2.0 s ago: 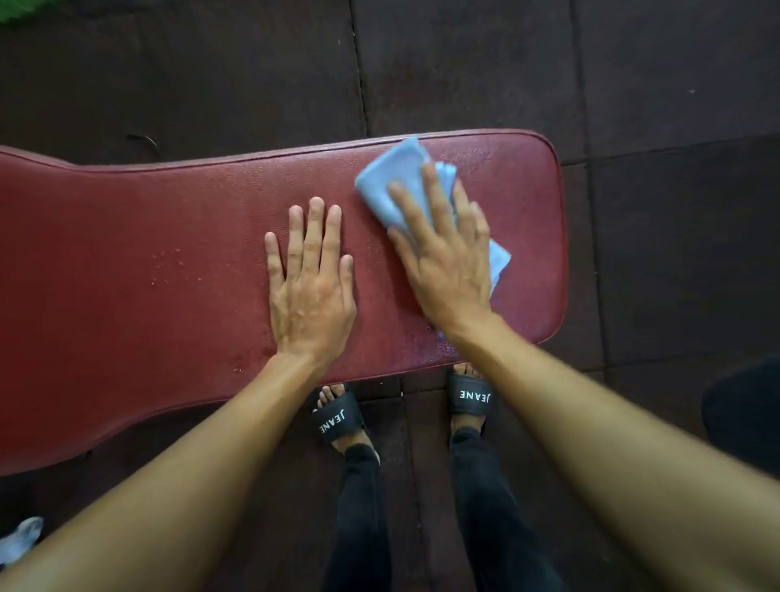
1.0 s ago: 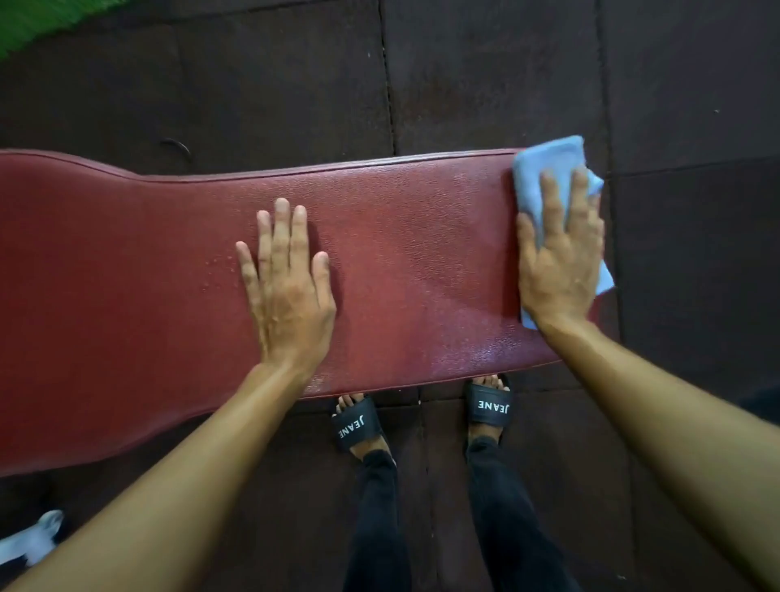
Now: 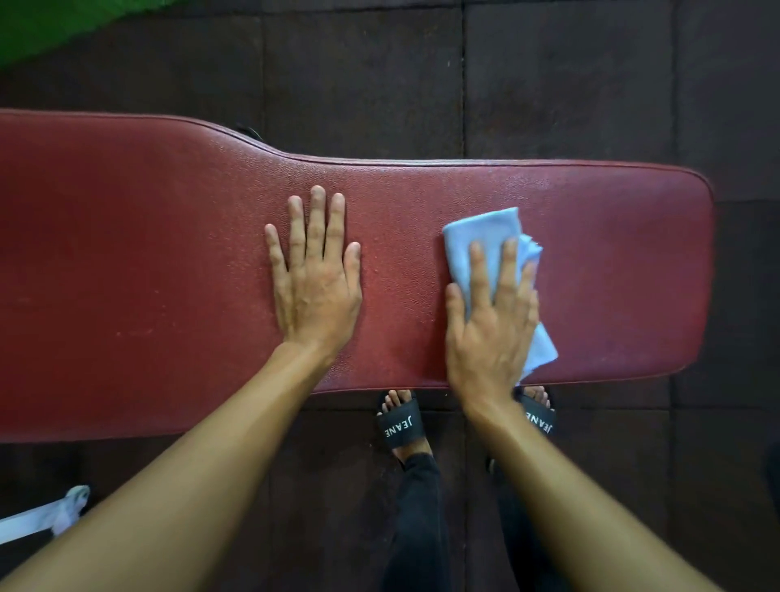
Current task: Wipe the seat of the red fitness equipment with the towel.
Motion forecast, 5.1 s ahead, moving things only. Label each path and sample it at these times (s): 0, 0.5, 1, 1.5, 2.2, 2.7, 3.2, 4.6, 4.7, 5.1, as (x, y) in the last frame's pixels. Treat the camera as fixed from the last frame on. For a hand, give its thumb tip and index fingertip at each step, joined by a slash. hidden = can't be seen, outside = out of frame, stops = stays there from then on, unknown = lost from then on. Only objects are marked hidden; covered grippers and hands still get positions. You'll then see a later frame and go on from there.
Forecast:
light blue towel: (497, 290) (439, 289) (381, 210) (387, 325) (250, 340) (181, 185) (163, 324) outside outside (17, 282)
left hand: (350, 246)/(328, 197) (451, 274)/(428, 230) (404, 192)/(384, 140) (415, 317)/(399, 269) (277, 332)/(255, 282) (197, 169)/(162, 112) (193, 306)/(158, 261) outside (15, 258)/outside (48, 255)/(4, 207)
right hand: (456, 288)/(482, 249) (505, 268)/(509, 230) (480, 263)/(510, 219) (477, 260)/(510, 219) (341, 265)/(360, 220) (342, 266)/(361, 219) (259, 260)/(277, 213) (148, 231)/(150, 181) stops

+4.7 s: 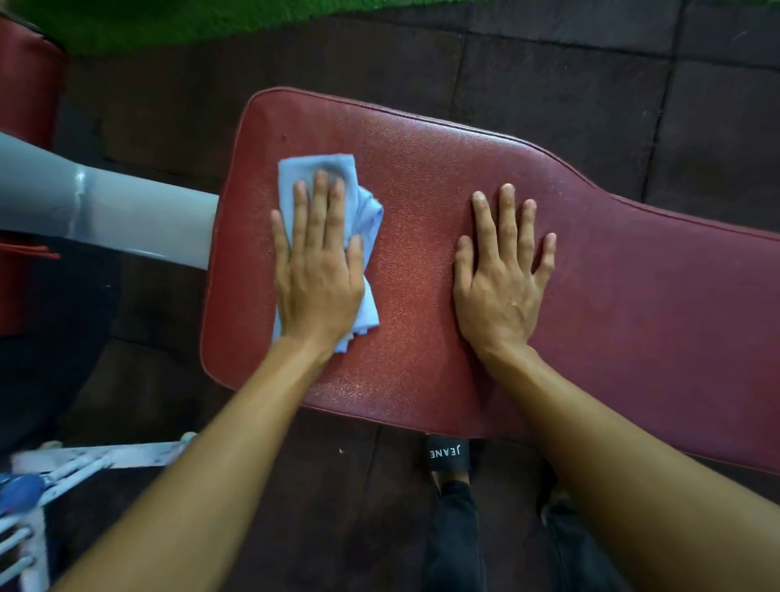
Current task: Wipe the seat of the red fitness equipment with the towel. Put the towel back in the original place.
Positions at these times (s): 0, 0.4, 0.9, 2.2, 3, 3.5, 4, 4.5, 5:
light blue towel: (325, 253) (344, 263) (251, 244) (417, 293) (422, 288) outside hidden hidden hidden
left hand: (350, 240)/(328, 186) (376, 244)/(357, 193) (268, 222)/(227, 177) (307, 294)/(286, 255) (309, 293)/(288, 254) (655, 310)/(629, 238) unknown
right hand: (470, 241)/(488, 196) (469, 242)/(488, 196) (469, 242)/(487, 193) (362, 305)/(383, 252) (383, 288)/(384, 249) outside unknown

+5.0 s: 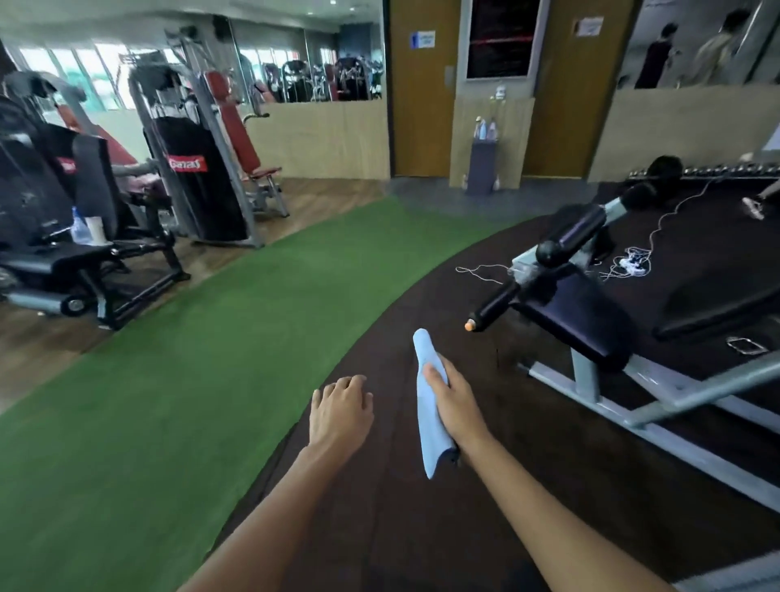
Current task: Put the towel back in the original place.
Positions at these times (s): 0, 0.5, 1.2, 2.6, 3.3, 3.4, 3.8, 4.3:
light blue towel: (431, 404) (421, 238) (423, 176) (477, 130) (484, 121) (485, 120) (492, 121) (491, 130)
left hand: (367, 394)/(362, 377) (387, 232)/(385, 228) (400, 168)/(402, 167) (465, 126)/(466, 127) (473, 116)/(472, 119) (474, 115)/(474, 117) (483, 117)/(483, 119) (483, 128)/(483, 129)
right hand: (427, 364)/(424, 345) (419, 218)/(420, 212) (423, 162)/(426, 161) (479, 122)/(481, 123) (484, 114)/(485, 116) (485, 114)/(486, 117) (492, 116)/(493, 118) (490, 127)/(491, 129)

